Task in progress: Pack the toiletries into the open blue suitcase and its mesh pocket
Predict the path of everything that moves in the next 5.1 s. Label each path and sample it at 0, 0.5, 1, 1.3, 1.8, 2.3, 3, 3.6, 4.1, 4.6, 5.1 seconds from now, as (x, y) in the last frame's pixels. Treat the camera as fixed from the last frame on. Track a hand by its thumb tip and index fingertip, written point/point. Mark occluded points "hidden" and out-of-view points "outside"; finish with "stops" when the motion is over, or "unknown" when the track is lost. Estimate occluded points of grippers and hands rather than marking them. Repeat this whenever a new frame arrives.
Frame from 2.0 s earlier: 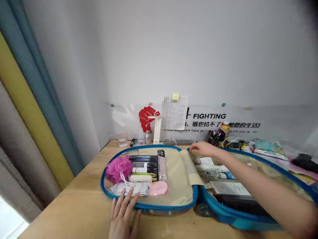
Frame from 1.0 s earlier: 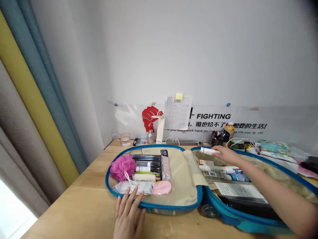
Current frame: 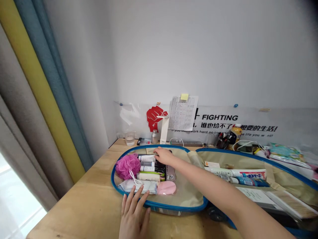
white rectangular carton: (256, 196) (256, 196) (242, 193) (245, 182) (164, 144) (142, 151) (146, 151) stops
white spray bottle: (218, 171) (218, 171) (218, 171) (218, 171) (218, 171) (218, 171) (218, 171) (217, 171) (216, 170) (220, 151) (155, 161)
right hand: (153, 157)/(153, 152) (227, 172)/(223, 171) (261, 203)/(235, 190) (264, 193)/(242, 180) (173, 149)/(167, 140) (147, 154)/(146, 147) (192, 143)/(188, 140) (220, 173)/(218, 169) (219, 173)/(219, 169) (225, 156)/(220, 152) (161, 165)/(157, 158)

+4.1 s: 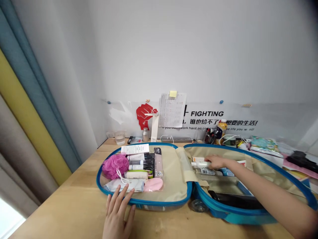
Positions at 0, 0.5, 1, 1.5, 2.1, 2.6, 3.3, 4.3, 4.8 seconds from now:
white spray bottle: (202, 164) (205, 145) (142, 159) (134, 159) (140, 153) (134, 154) (127, 163) (137, 162) (137, 162)
black cylindrical bottle: (236, 200) (236, 200) (236, 200) (236, 200) (236, 200) (236, 200) (236, 200) (237, 202) (237, 190)
right hand: (205, 166)/(205, 162) (209, 150)/(205, 147) (149, 163)/(145, 156) (138, 164)/(138, 157) (144, 153)/(145, 146) (132, 156)/(133, 150) (124, 167)/(125, 161) (235, 199)/(220, 189) (232, 175)/(226, 166)

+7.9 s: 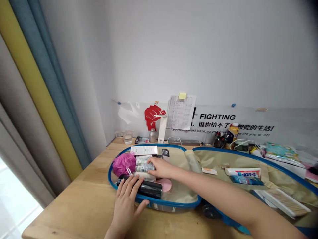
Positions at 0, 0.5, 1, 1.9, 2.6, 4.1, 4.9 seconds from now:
blue toothpaste tube: (246, 179) (246, 179) (246, 179) (212, 157) (141, 172) (145, 176) (145, 176)
right hand: (148, 172)/(147, 164) (154, 160)/(153, 155) (230, 161)/(231, 162) (211, 161)/(210, 161) (142, 175)/(143, 167) (182, 148)/(178, 148) (231, 160)/(231, 156)

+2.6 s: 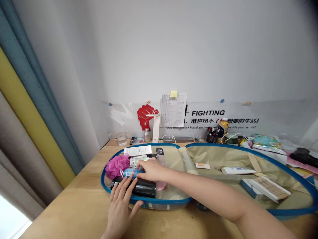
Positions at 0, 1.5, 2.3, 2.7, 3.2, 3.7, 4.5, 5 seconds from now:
blue toothpaste tube: (134, 173) (139, 177) stops
white toothpaste tube: (238, 171) (238, 171) (230, 169) (229, 157) (172, 159) (160, 162) stops
right hand: (136, 176)/(137, 167) (175, 146)/(171, 146) (222, 153)/(222, 150) (233, 159)/(229, 158) (175, 162)/(169, 164) (162, 166)/(160, 166) (208, 154)/(209, 155) (204, 169)/(204, 165)

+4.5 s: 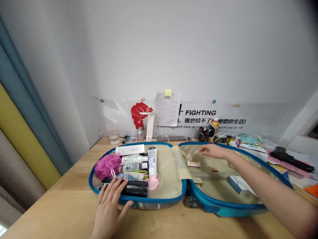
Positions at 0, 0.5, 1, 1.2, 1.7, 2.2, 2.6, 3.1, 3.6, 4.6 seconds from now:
small white and orange box: (194, 164) (193, 163) (193, 149) (173, 159) (152, 177) stops
right hand: (200, 152)/(200, 154) (195, 167)/(196, 163) (197, 151)/(192, 147) (180, 162)/(176, 159) (157, 180)/(154, 173) (155, 181)/(148, 181) (161, 182)/(153, 176) (159, 172)/(154, 173) (158, 175)/(152, 177) (161, 170)/(156, 165)

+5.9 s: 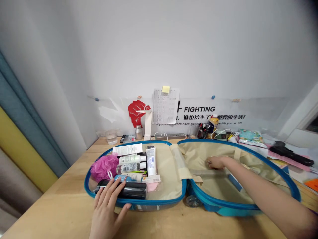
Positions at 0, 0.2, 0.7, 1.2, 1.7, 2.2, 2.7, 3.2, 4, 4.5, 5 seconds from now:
small brown hair clip: (209, 164) (205, 151) (161, 162) stops
right hand: (203, 152)/(204, 153) (199, 149)/(200, 152) (164, 163)/(161, 165) (163, 160)/(157, 162) (162, 159)/(156, 161) (163, 161)/(159, 163) (161, 173)/(156, 155) (160, 173)/(156, 162) (200, 134)/(197, 132) (239, 156)/(245, 158) (245, 175)/(241, 165)

